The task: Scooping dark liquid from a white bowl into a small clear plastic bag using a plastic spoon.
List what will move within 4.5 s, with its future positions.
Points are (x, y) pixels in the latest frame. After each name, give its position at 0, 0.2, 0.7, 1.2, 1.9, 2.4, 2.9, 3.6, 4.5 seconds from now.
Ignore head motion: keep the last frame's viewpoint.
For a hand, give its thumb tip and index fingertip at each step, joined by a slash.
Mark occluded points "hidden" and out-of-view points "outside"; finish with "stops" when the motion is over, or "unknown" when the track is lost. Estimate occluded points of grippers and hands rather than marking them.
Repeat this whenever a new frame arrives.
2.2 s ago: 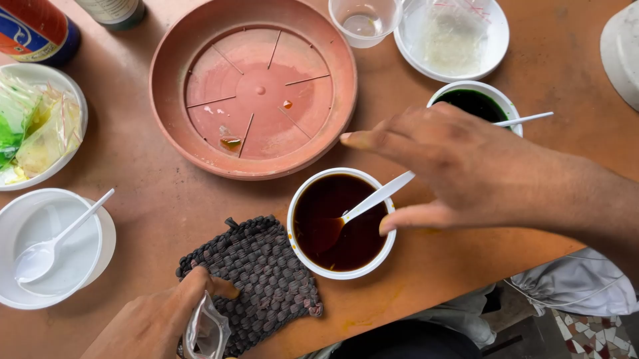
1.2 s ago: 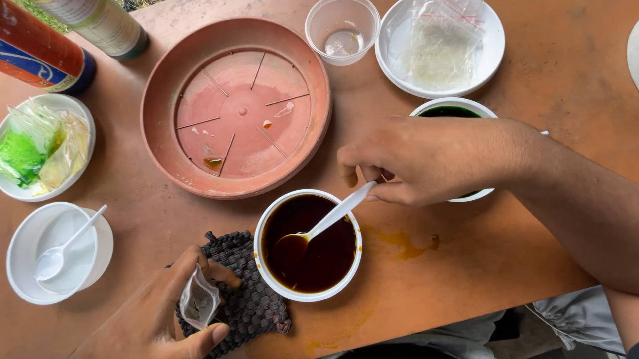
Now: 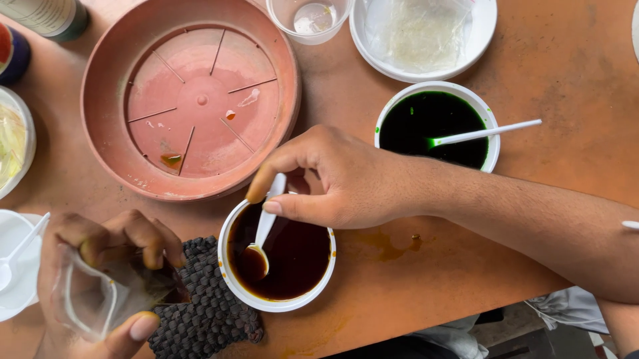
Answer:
white plastic spoon with yellow stains: (265, 227) (277, 225) (298, 221) (304, 205) (298, 210) (305, 210) (303, 205) (293, 199) (275, 250)
small clear plastic zip bag: (115, 289) (107, 297) (76, 302) (110, 278) (142, 284) (155, 286) (159, 286) (182, 282) (190, 273)
left hand: (146, 320)/(101, 261) (142, 324)/(106, 273) (118, 337)/(96, 283) (120, 337)/(134, 261) (159, 340)/(153, 257) (181, 325)/(158, 264) (180, 331)/(164, 266) (214, 318)/(180, 262) (233, 292)/(173, 250)
right hand: (266, 208)/(252, 209) (286, 195)/(292, 202) (309, 210)/(315, 202) (297, 181)/(314, 186) (304, 174)/(316, 177) (306, 177)/(321, 181) (307, 167)/(318, 175) (303, 165)/(305, 163) (314, 252)/(289, 215)

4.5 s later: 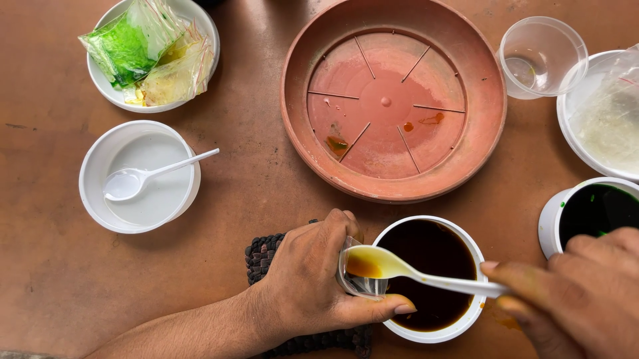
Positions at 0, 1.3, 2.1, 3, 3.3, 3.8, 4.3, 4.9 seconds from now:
white plastic spoon with yellow stains: (429, 280) (453, 237) (469, 266) (480, 277) (481, 278) (479, 278) (479, 270) (485, 258)
small clear plastic zip bag: (361, 274) (360, 297) (362, 297) (362, 300) (363, 302) (363, 303) (362, 300) (363, 293)
left hand: (408, 312)/(349, 244) (401, 336)/(361, 269) (403, 339)/(362, 270) (402, 339)/(361, 273) (404, 342)/(367, 272) (402, 344)/(364, 274) (401, 342)/(366, 272) (403, 334)/(362, 265)
right hand: (509, 307)/(485, 258) (485, 221)/(497, 224) (484, 245)/(507, 249) (492, 257)/(514, 260) (494, 255)/(523, 256) (491, 255)/(510, 254) (498, 244)/(516, 247) (526, 232)/(535, 243)

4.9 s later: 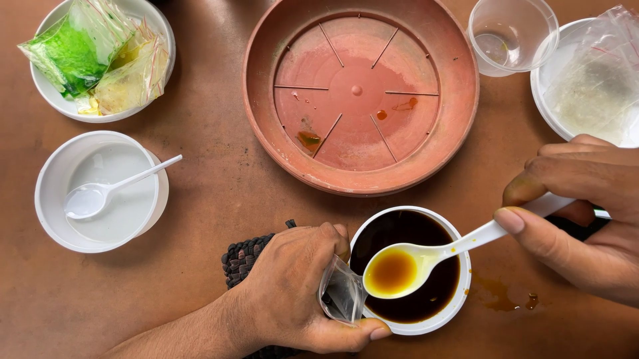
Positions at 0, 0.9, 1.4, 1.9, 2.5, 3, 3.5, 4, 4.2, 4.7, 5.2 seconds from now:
white plastic spoon with yellow stains: (463, 244) (424, 284) (411, 290) (428, 280) (434, 217) (429, 234) (436, 254) (447, 259) (448, 259) (452, 256) (465, 247)
small clear plastic zip bag: (341, 291) (336, 291) (332, 294) (326, 289) (323, 285) (323, 287) (325, 286) (327, 286) (326, 287) (326, 287) (331, 284)
left hand: (384, 330)/(339, 263) (381, 333)/(334, 260) outside/(329, 265) outside/(327, 263) (360, 349)/(319, 261) (359, 348)/(320, 264) (361, 347)/(323, 263) (362, 350)/(325, 263) (361, 350)/(325, 262) (360, 350)/(325, 263) (366, 349)/(328, 259)
right hand: (502, 214)/(513, 224) (495, 274)/(491, 252) (489, 298)/(486, 263) (514, 261)/(500, 235) (471, 198)/(480, 196) (455, 217)/(488, 214) (453, 233)/(478, 235) (466, 233)/(487, 233) (469, 234)/(490, 233) (468, 230)/(485, 233) (491, 217)/(508, 221)

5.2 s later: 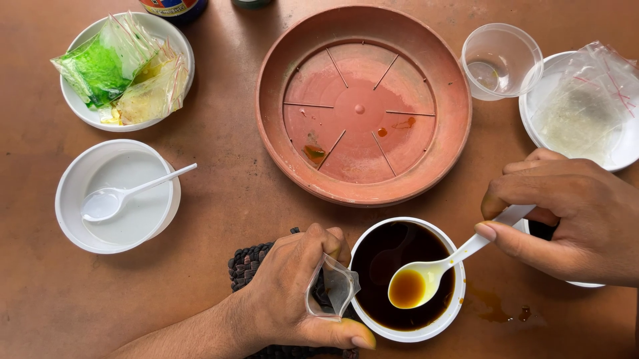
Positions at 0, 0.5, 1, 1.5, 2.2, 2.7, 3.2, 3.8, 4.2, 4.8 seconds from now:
white plastic spoon with yellow stains: (458, 256) (469, 233) (454, 257) (433, 270) (413, 284) (407, 287) (458, 233) (433, 236) (435, 246) (437, 263)
left hand: (365, 348)/(330, 264) (371, 340)/(333, 259) (377, 336)/(335, 257) (376, 338)/(335, 261) (376, 338)/(335, 261) (374, 339)/(335, 259) stops
right hand: (482, 228)/(498, 233) (510, 206)/(529, 222) (500, 242)/(513, 248) (480, 261)/(489, 263) (473, 277)/(476, 267) (474, 289)/(473, 273) (495, 205)/(512, 212) (459, 221)/(474, 223) (455, 230)/(481, 234) (455, 243)/(491, 244)

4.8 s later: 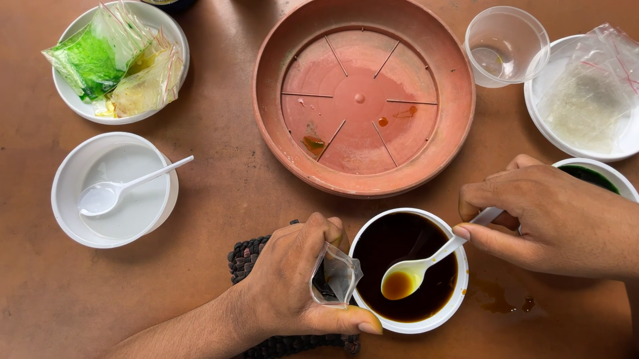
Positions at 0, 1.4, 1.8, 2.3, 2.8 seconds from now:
white plastic spoon with yellow stains: (439, 254) (456, 270) (461, 262) (466, 231) (445, 244)
left hand: (373, 333)/(332, 249) (373, 332)/(333, 252) (373, 336)/(334, 249) (374, 335)/(335, 251) (377, 335)/(346, 247)
right hand: (458, 234)/(495, 234) (472, 248)/(508, 250) (478, 238)/(508, 241) (506, 206)/(521, 222) (487, 231)/(500, 243)

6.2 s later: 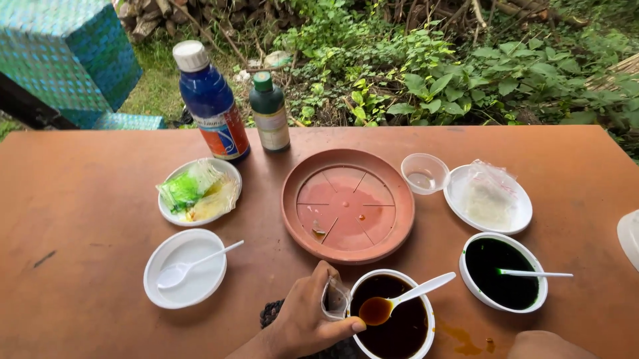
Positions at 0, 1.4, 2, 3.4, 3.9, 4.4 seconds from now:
white plastic spoon with yellow stains: (407, 295) (400, 298) (398, 285) (371, 296) (365, 300) (366, 305)
small clear plastic zip bag: (335, 298) (332, 308) (333, 309) (336, 321) (335, 317) (333, 308)
left hand: (366, 323)/(332, 290) (357, 335)/(326, 294) (357, 336)/(329, 296) (360, 346)/(332, 296) (359, 344)/(330, 295) (357, 340)/(331, 294)
right hand: (481, 353)/outside (419, 299)/(427, 295) (415, 286)/(417, 282) (399, 305)/(390, 283) (394, 311)/(382, 283) (403, 302)/(394, 295)

